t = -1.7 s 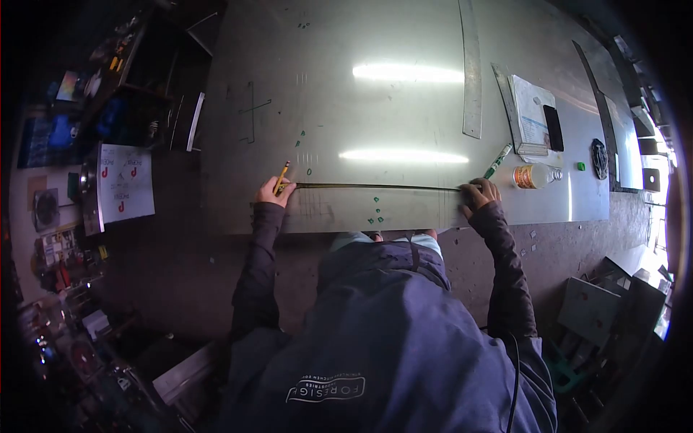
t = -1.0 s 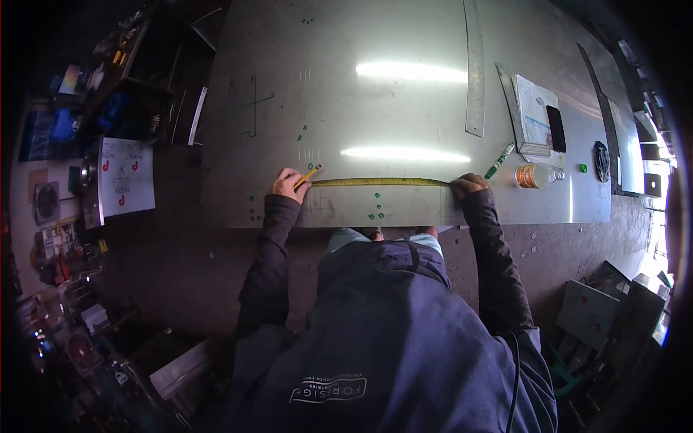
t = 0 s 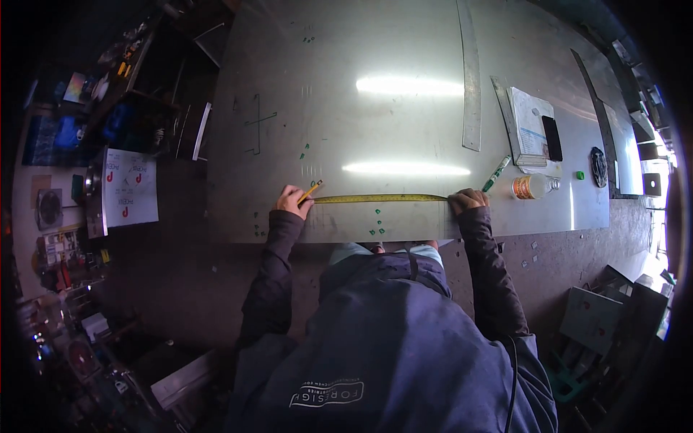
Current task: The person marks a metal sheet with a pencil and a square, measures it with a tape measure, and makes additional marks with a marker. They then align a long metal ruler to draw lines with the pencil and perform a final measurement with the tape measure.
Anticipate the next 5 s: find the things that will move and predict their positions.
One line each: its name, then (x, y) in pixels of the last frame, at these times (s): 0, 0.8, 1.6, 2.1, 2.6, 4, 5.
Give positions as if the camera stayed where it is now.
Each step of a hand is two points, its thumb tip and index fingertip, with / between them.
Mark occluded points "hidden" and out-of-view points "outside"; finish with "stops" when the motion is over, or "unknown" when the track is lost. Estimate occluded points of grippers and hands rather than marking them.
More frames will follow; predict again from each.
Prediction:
yellow pencil: (309, 193) (378, 46) (400, 20) (405, 22) (406, 20) (340, 19) (302, 30)
yellow and black tape measure: (457, 204) (465, 175) (466, 131) (468, 129) (467, 130) (455, 99) (404, 28)
left hand: (311, 202)/(305, 197) (385, 41)/(387, 46) (406, 19)/(400, 18) (410, 20)/(405, 21) (413, 18)/(407, 18) (351, 22)/(347, 27) (307, 37)/(304, 35)
right hand: (453, 202)/(454, 198) (469, 154)/(470, 156) (472, 124)/(472, 125) (473, 123)/(473, 123) (473, 124)/(473, 125) (452, 86)/(452, 87) (360, 32)/(357, 30)

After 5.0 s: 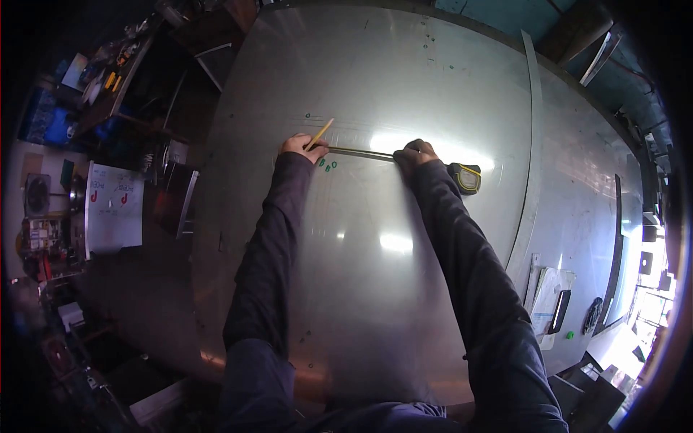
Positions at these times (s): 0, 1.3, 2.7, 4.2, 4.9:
yellow pencil: (319, 134) (317, 131) (304, 150) (318, 161) (311, 156)
left hand: (324, 150)/(321, 143) (325, 147)/(320, 140) (313, 132)/(318, 132) (329, 156)/(324, 155) (331, 156)/(323, 156)

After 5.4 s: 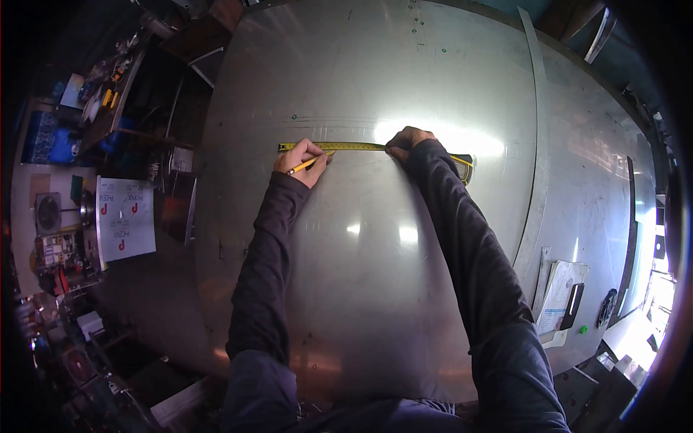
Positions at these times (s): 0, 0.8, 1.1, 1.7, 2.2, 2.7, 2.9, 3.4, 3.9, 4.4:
yellow pencil: (307, 163) (305, 163) (306, 162) (300, 158) (302, 148) stops
yellow and black tape measure: (461, 168) (462, 167) (462, 167) (462, 168) (467, 169) (468, 169) (468, 169) (469, 170) (548, 195) (549, 196)
left hand: (321, 157)/(316, 154) (322, 160)/(316, 157) (322, 156)/(316, 154) (320, 158)/(316, 161) (322, 148)/(315, 140) (327, 150)/(317, 145) (327, 150)/(317, 145) (327, 151)/(316, 144) stops

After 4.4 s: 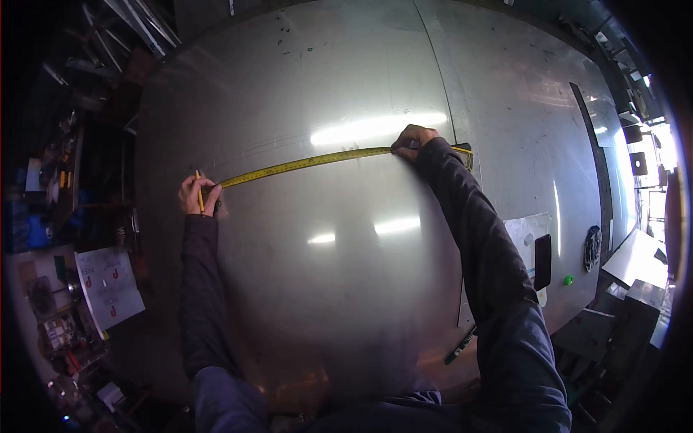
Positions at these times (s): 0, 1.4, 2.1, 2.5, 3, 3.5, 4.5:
yellow pencil: (200, 193) (327, 173) (322, 170) (317, 158) (330, 167) (330, 169) (331, 160)
left hand: (219, 189)/(209, 185) (350, 151)/(338, 163) (348, 149)/(337, 160) (349, 151)/(336, 159) (354, 149)/(344, 159) (353, 148)/(342, 158) (359, 146)/(348, 156)

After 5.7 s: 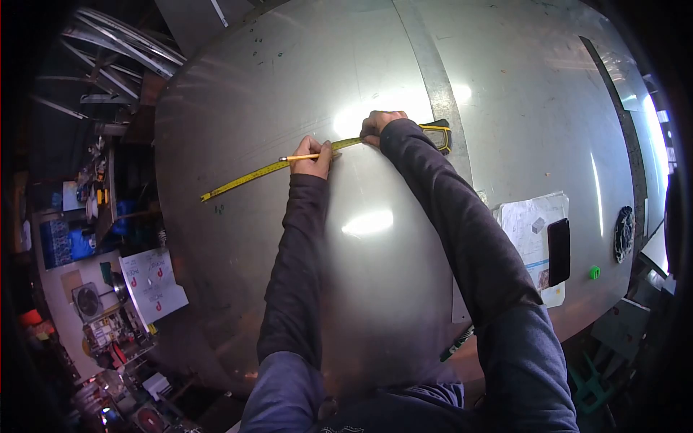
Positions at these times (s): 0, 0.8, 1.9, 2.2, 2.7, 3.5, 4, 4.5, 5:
yellow pencil: (302, 157) (272, 315) (338, 421) (387, 430) outside outside outside outside outside
yellow and black tape measure: (436, 136) (416, 122) stops
green pencil sharpener: (594, 273) (594, 273) (594, 273) (589, 258) (570, 390) outside outside outside (584, 350)
left hand: (329, 143)/(319, 154) (279, 299)/(277, 298) (346, 427)/(338, 420) outside/(390, 429) outside outside outside outside outside
right hand: (366, 139)/(366, 135) (419, 90)/(418, 66) (557, 302)/(563, 294) (579, 260)/(588, 244) (565, 388)/(572, 373) outside outside outside (581, 360)/(586, 346)

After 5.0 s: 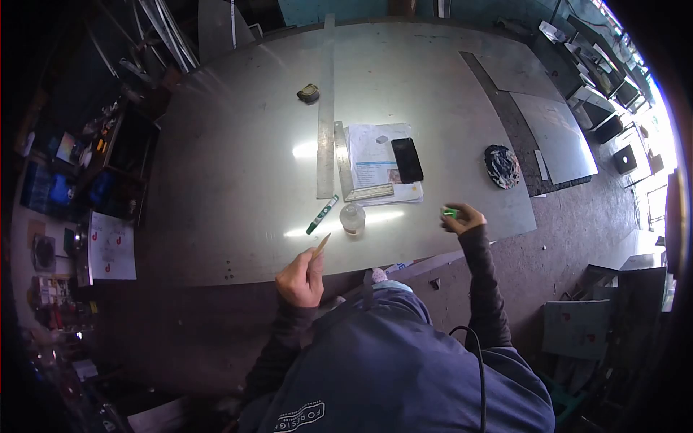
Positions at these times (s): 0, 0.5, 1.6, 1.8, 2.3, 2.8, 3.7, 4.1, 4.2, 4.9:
yellow pencil: (321, 246) (301, 205) hidden hidden (228, 260) (240, 311) (277, 288) stops
green pencil sharpener: (449, 213) (468, 224) (466, 223) (466, 223) (466, 223) hidden hidden hidden hidden hidden
long metal ruler: (326, 111) (326, 111) (301, 89) (302, 86) (257, 185) (230, 197) (254, 179) (255, 178) (260, 179) (254, 178)
left hand: (319, 256)/(316, 250) (315, 211)/(302, 209) (311, 158)/(310, 159) (277, 147)/(287, 154) (240, 268)/(242, 263) (245, 310)/(246, 312) (283, 285)/(284, 288) stops
right hand: (446, 217)/(447, 206) (467, 214)/(466, 212) (507, 242)/(516, 234) (513, 227)/(520, 218) (474, 207)/(475, 195) (344, 188)/(337, 177) (265, 142)/(271, 117) (267, 140)/(273, 116) unknown

